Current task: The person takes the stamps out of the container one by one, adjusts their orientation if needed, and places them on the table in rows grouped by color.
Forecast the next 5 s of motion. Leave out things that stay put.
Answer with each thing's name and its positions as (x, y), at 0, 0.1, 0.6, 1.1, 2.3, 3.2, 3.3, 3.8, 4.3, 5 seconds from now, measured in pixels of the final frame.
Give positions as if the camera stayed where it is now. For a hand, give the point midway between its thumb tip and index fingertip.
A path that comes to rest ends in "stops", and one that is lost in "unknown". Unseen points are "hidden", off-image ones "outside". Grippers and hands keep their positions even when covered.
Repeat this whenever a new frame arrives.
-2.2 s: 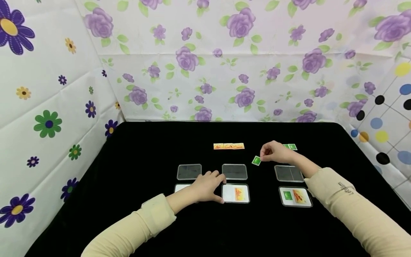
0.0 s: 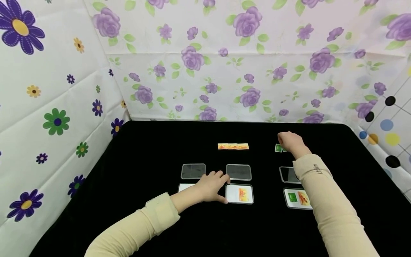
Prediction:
right hand: (278, 142) (278, 143) (276, 143) (274, 144) (282, 143) (274, 154) (272, 156) (261, 163) (249, 175) (241, 190)

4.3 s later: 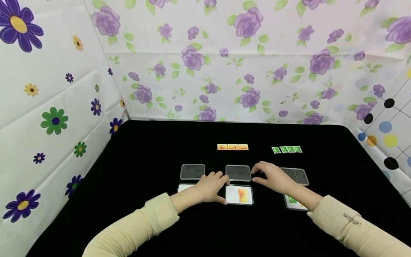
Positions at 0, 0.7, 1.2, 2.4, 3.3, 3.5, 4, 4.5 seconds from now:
orange and yellow stamp: (243, 196) (243, 195) (244, 193) (245, 182) (249, 170) (252, 168) (253, 162) (256, 153)
right hand: (249, 175) (241, 191) (240, 189) (241, 182) (246, 169) (247, 165) (249, 159) (251, 150)

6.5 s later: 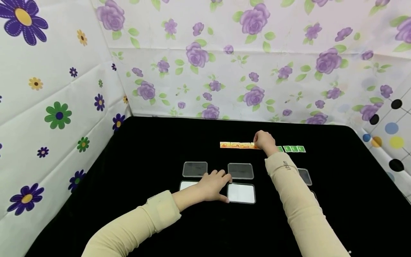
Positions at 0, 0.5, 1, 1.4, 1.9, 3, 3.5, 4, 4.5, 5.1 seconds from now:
right hand: (253, 143) (253, 143) (252, 142) (253, 140) (255, 142) (258, 142) (261, 144) (263, 148) (264, 151) (272, 153)

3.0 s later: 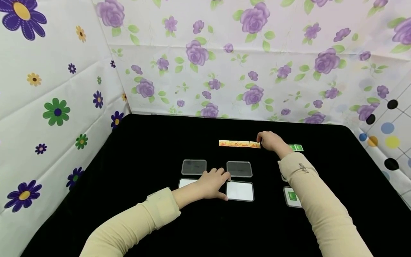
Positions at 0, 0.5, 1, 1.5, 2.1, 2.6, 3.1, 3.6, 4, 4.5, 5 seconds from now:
left hand: (227, 188) (226, 188) (227, 188) (227, 189) (227, 189) (229, 186) (239, 185) (262, 189) (275, 189) (281, 189) (287, 191)
right hand: (257, 140) (259, 143) (261, 146) (263, 149) (271, 152) (278, 155) (287, 163) (292, 170) (298, 175) (304, 185) (305, 195)

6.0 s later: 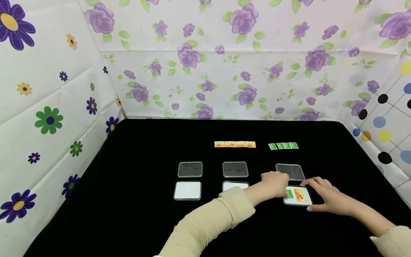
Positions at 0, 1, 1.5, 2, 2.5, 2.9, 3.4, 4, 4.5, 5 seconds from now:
small green stamp: (290, 194) (289, 192) (286, 187) (275, 175) (263, 161) (264, 156) (264, 148) (267, 146) stops
left hand: (282, 191) (281, 187) (280, 182) (272, 169) (258, 155) (259, 149) (256, 142) (259, 141) (260, 142) (264, 147)

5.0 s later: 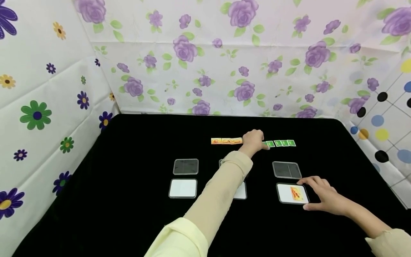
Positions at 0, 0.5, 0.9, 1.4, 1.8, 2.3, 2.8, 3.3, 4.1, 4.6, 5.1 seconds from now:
orange and yellow stamp: (297, 193) (297, 193) (297, 193) (297, 193) (297, 193) (297, 193) (297, 193) (297, 193) (296, 192) (293, 194) (288, 193)
left hand: (262, 145) (260, 145) (260, 144) (263, 149) (262, 153) (279, 169) (294, 186) (294, 193) (294, 190) (289, 187) (283, 185)

